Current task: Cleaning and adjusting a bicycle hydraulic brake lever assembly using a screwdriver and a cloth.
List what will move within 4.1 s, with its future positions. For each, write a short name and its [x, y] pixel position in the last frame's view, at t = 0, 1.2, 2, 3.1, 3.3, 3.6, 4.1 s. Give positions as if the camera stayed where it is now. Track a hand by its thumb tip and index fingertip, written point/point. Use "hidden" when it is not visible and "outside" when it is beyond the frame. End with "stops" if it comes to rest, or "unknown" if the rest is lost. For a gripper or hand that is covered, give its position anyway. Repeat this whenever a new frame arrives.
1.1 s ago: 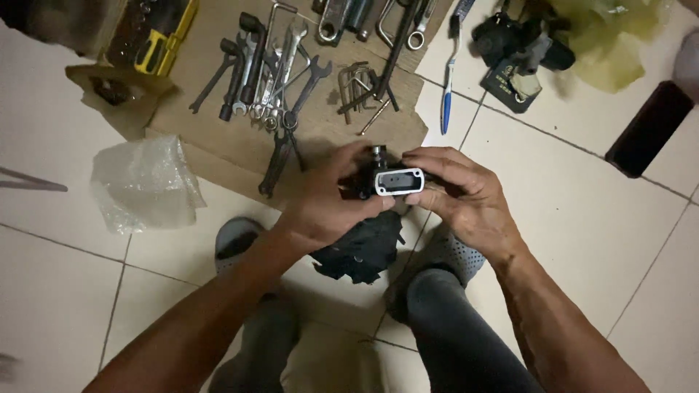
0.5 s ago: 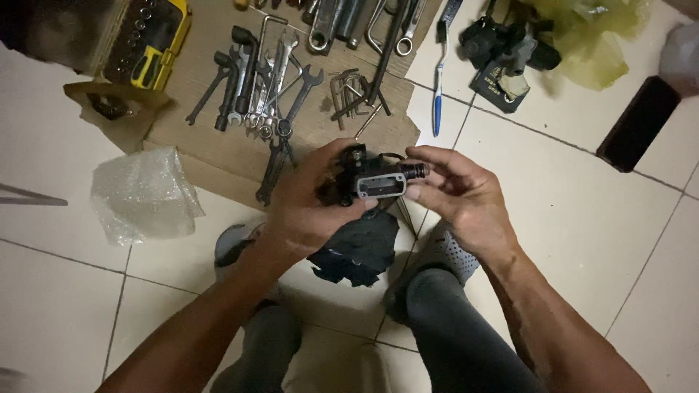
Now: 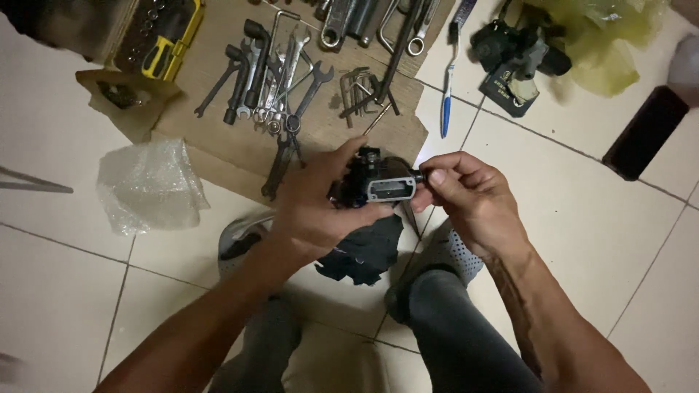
black brake master cylinder with open reservoir: [377, 184] [370, 184] [370, 187] [369, 194] [364, 197] [357, 198] [343, 202]
left hand: [389, 201]/[363, 124] [387, 202]/[357, 131] [388, 199]/[358, 130] [389, 206]/[359, 153] [383, 216]/[347, 161] [373, 216]/[340, 161] [355, 226]/[331, 175]
right hand: [429, 173]/[421, 166] [408, 181]/[408, 166] [416, 172]/[407, 181] [407, 189]/[400, 188] [405, 184]/[398, 199] [400, 182]/[391, 202] [368, 147]/[369, 112]

